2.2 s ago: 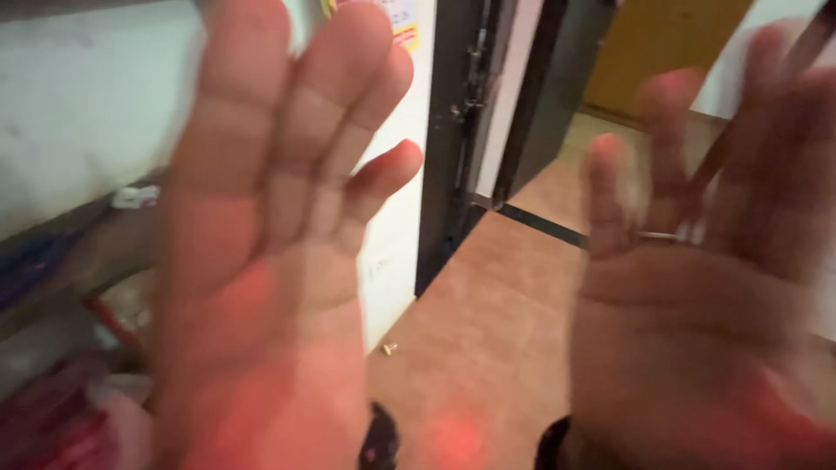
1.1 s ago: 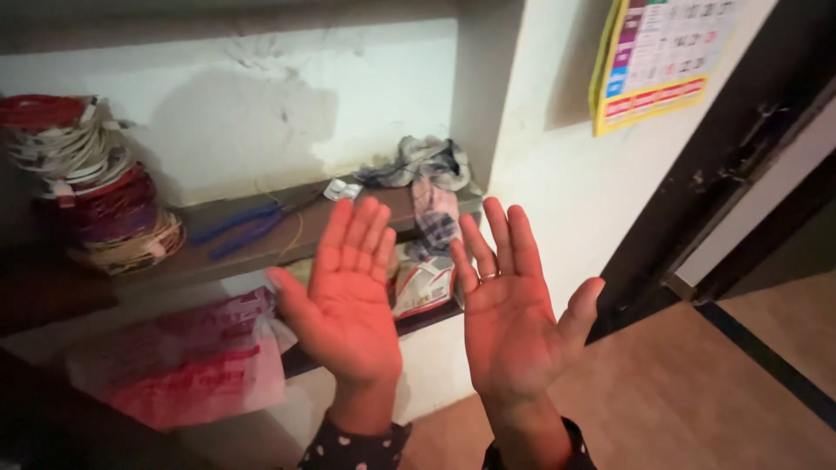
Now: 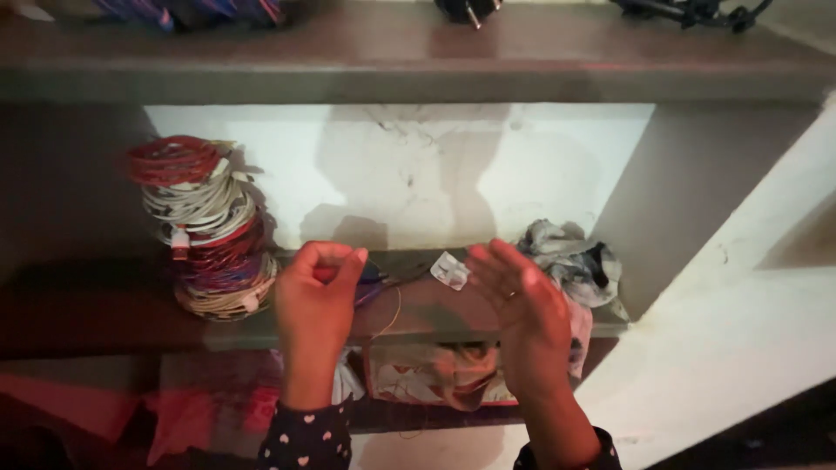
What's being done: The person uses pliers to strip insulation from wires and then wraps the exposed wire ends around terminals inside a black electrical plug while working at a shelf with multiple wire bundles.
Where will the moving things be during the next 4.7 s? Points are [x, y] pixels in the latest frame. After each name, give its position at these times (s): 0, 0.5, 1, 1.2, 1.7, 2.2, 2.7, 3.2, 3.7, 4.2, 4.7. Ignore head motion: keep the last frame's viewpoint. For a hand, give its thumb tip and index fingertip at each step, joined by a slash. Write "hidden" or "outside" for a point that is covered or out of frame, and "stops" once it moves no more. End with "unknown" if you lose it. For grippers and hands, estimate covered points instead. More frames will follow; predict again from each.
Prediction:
coiled black cable: [686, 10] [686, 10] [686, 10] [686, 10] outside outside [433, 233] [334, 290] [397, 295] [463, 309] [496, 287]
left hand: [366, 258]/[356, 260] [526, 250]/[515, 215] [750, 58]/outside outside outside outside [420, 286]/[402, 215] [333, 325]/[298, 276] [395, 327]/[364, 273] [439, 324]/[423, 293] [411, 303]/[401, 308]
right hand: [535, 277]/[498, 245] [572, 262]/[529, 219] [786, 85]/[788, 13] outside [806, 87]/outside [782, 105]/[761, 53] [455, 261]/[440, 222] [362, 327]/[355, 285] [413, 306]/[395, 299] [484, 300]/[460, 289] [517, 281]/[496, 268]

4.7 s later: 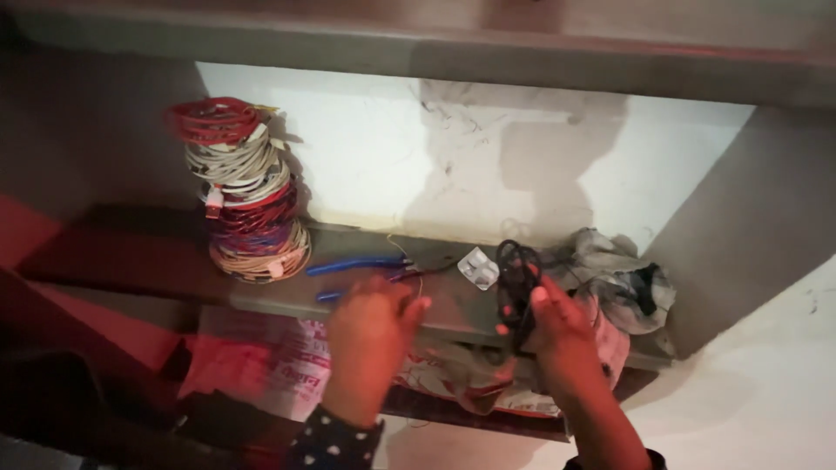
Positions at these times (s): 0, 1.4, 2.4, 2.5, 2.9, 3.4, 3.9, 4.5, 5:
coiled black cable: [517, 290] [427, 279] [453, 293] [459, 282] [496, 261] [460, 312] [497, 262] [491, 263] [503, 265]
thin yellow wire: [411, 265] [397, 283] [495, 289] [505, 286] [526, 273] [497, 301] [524, 274] [490, 269] [509, 281]
left hand: [414, 292]/[403, 295] [393, 210]/[400, 222] [475, 255]/[475, 253] [478, 253]/[483, 251] [479, 313]/[476, 310] [481, 266]/[483, 265] [491, 296]/[492, 297] [469, 270]/[465, 258] [497, 271]/[490, 276]
right hand: [538, 289]/[519, 269] [470, 271]/[444, 249] [489, 311]/[481, 287] [499, 301]/[493, 277] [524, 280]/[536, 258] [499, 324]/[498, 301] [532, 279]/[539, 260] [503, 294]/[508, 293] [504, 289]/[516, 284]

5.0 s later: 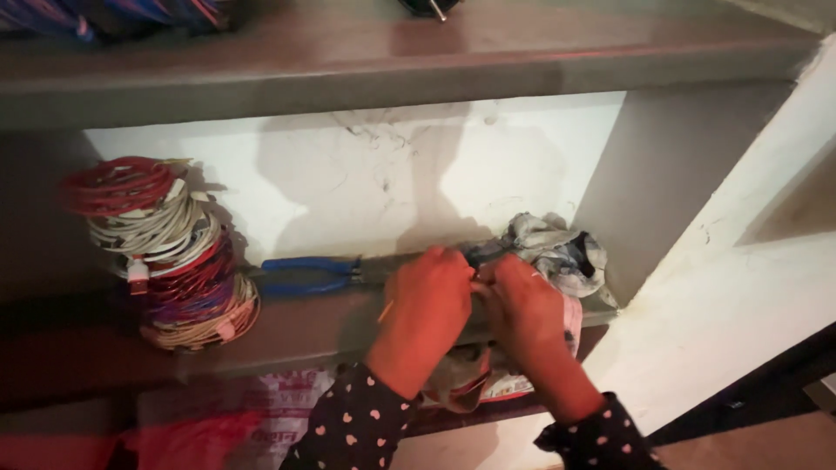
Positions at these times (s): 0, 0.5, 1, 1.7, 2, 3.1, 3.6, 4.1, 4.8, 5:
coiled black cable: [475, 265] [477, 309] [480, 318] [444, 296] [456, 306] [439, 296] [456, 304] [455, 291] [454, 303] [439, 317]
thin yellow wire: [472, 279] [472, 289] [481, 297] [446, 282] [461, 308] [441, 295] [450, 312] [435, 305] [447, 316] [437, 298]
left hand: [466, 272]/[460, 279] [468, 291]/[462, 290] [471, 298]/[461, 286] [428, 266]/[424, 278] [435, 312]/[438, 302] [423, 275]/[421, 295] [435, 302]/[428, 297] [428, 291]/[434, 305] [430, 317]/[425, 310] [419, 291]/[422, 306]
right hand: [475, 287]/[484, 280] [463, 306]/[474, 289] [497, 276]/[465, 302] [470, 311]/[462, 302] [498, 251]/[450, 322] [453, 350]/[441, 344] [463, 316]/[453, 299] [453, 349]/[442, 324] [466, 305]/[458, 308] [465, 332]/[445, 318]

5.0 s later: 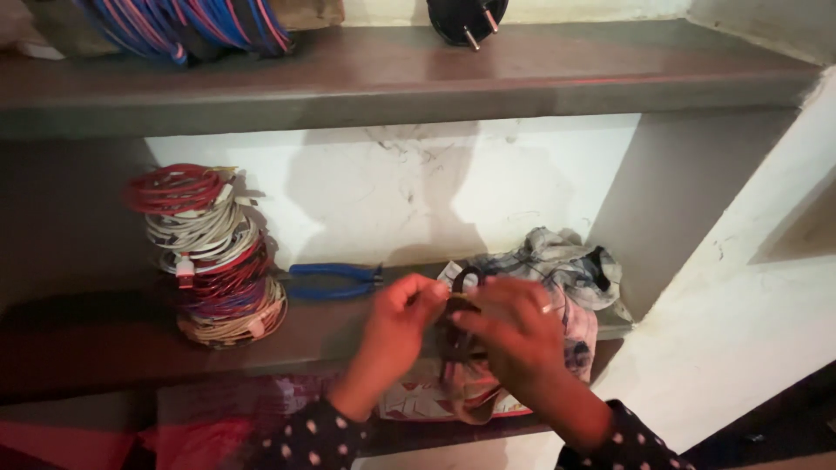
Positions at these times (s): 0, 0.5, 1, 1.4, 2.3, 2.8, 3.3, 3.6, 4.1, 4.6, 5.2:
coiled black cable: [460, 313] [446, 285] [477, 310] [479, 317] [503, 301] [517, 300] [509, 301] [515, 296] [526, 288] [520, 287] [509, 308]
thin yellow wire: [457, 296] [448, 278] [470, 305] [479, 302] [472, 305] [457, 297] [453, 295] [464, 292] [473, 283] [458, 298] [457, 317]
blue-handled pliers: [347, 281] [347, 281] [347, 281] [347, 281] [347, 281] [347, 281] [364, 279] [379, 268] [406, 329] [446, 375] [449, 369]
left hand: [440, 291]/[442, 305] [426, 267]/[427, 271] [473, 348]/[471, 339] [454, 306]/[455, 297] [461, 295]/[463, 310] [361, 259]/[376, 256] [377, 304]/[364, 296] [387, 291]/[375, 307] [395, 364]/[418, 343] [425, 425]/[460, 406] [437, 415]/[459, 409]
right hand: [483, 328]/[465, 313] [487, 326]/[486, 308] [497, 276]/[456, 310] [499, 313]/[470, 278] [477, 318]/[491, 285] [484, 311]/[512, 273] [483, 308]/[511, 258] [495, 301]/[523, 257] [503, 294]/[535, 248] [491, 310]/[518, 244] [483, 331]/[508, 260]

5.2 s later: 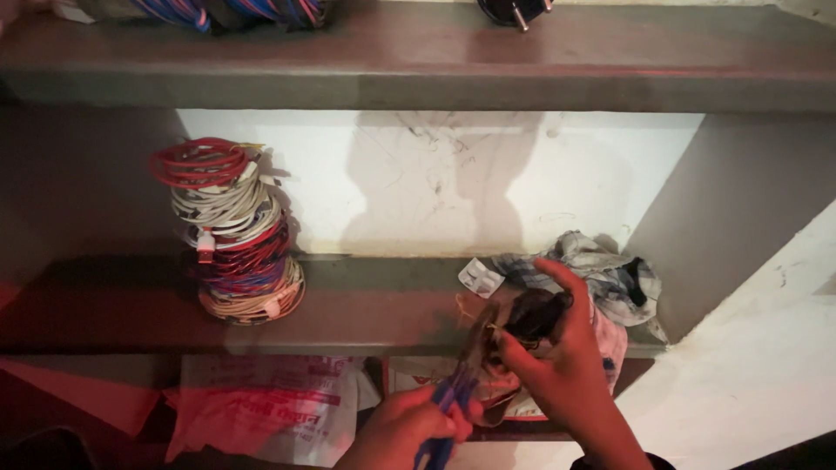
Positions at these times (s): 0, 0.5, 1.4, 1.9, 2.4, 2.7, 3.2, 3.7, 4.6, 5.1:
coiled black cable: [533, 317] [534, 319] [520, 323] [518, 322] [510, 290] [512, 281] [508, 281] [505, 285] [503, 286] [494, 281]
thin yellow wire: [475, 320] [470, 320] [464, 321] [464, 312] [460, 294] [464, 281] [462, 282] [462, 286] [460, 290] [454, 287]
blue-handled pliers: [461, 376] [461, 376] [451, 372] [453, 360] [444, 339] [435, 336] [434, 337] [435, 340] [433, 344] [440, 336]
left hand: [444, 421]/[469, 416] [442, 423]/[465, 426] [469, 416]/[472, 408] [461, 387]/[445, 382] [455, 353]/[454, 379] [426, 385]/[433, 370] [406, 405]/[450, 361] [407, 403]/[452, 371] [406, 408]/[423, 393] [457, 363]/[450, 388]
right hand: [502, 339]/[538, 263] [499, 341]/[539, 265] [493, 345]/[528, 269] [484, 339]/[526, 274] [476, 308]/[511, 262] [479, 296]/[512, 256] [479, 302]/[510, 248] [482, 304]/[515, 247] [477, 307]/[511, 249] [472, 303]/[504, 251]

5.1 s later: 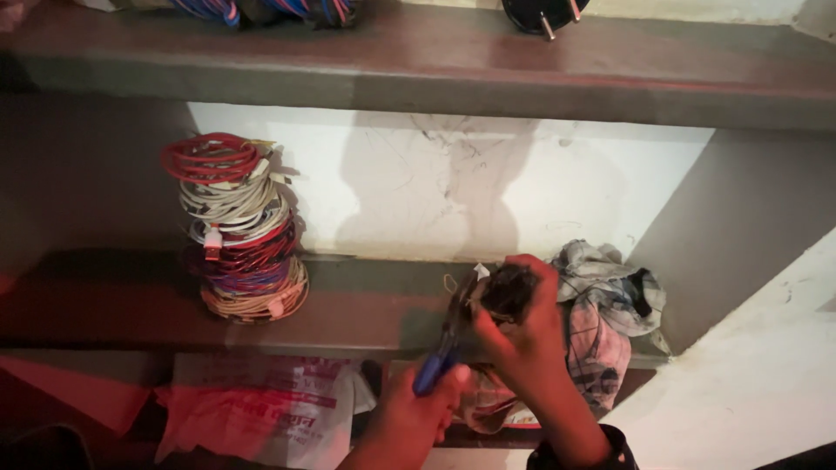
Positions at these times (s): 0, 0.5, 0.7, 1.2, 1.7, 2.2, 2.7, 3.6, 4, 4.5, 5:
coiled black cable: [504, 291] [504, 275] [500, 274] [493, 276] [497, 260] [469, 256] [468, 263] [471, 255] [452, 248] [446, 291] [452, 308]
thin yellow wire: [464, 296] [469, 286] [468, 283] [467, 283] [461, 272] hidden hidden [462, 264] [445, 250] [433, 281] [444, 298]
blue-handled pliers: [445, 345] [441, 329] [440, 325] [435, 332] [437, 317] [420, 312] [419, 312] [416, 283] [405, 267] [406, 313] [418, 331]
left hand: [463, 373]/[455, 397] [448, 369]/[454, 352] [440, 373]/[442, 353] [428, 384]/[441, 366] [439, 366]/[444, 347] [417, 355]/[427, 331] [415, 357]/[430, 338] [418, 317]/[396, 299] [416, 285]/[401, 319] [376, 295]/[405, 346] [401, 328]/[418, 359]
right hand: [482, 312]/[516, 262] [478, 292]/[514, 249] [477, 289]/[512, 242] [472, 293]/[504, 245] [466, 272]/[496, 245] [455, 275]/[476, 223] [454, 279]/[480, 240] [436, 269]/[452, 262] [436, 272]/[499, 242] [360, 370]/[388, 329] [368, 389]/[403, 341]

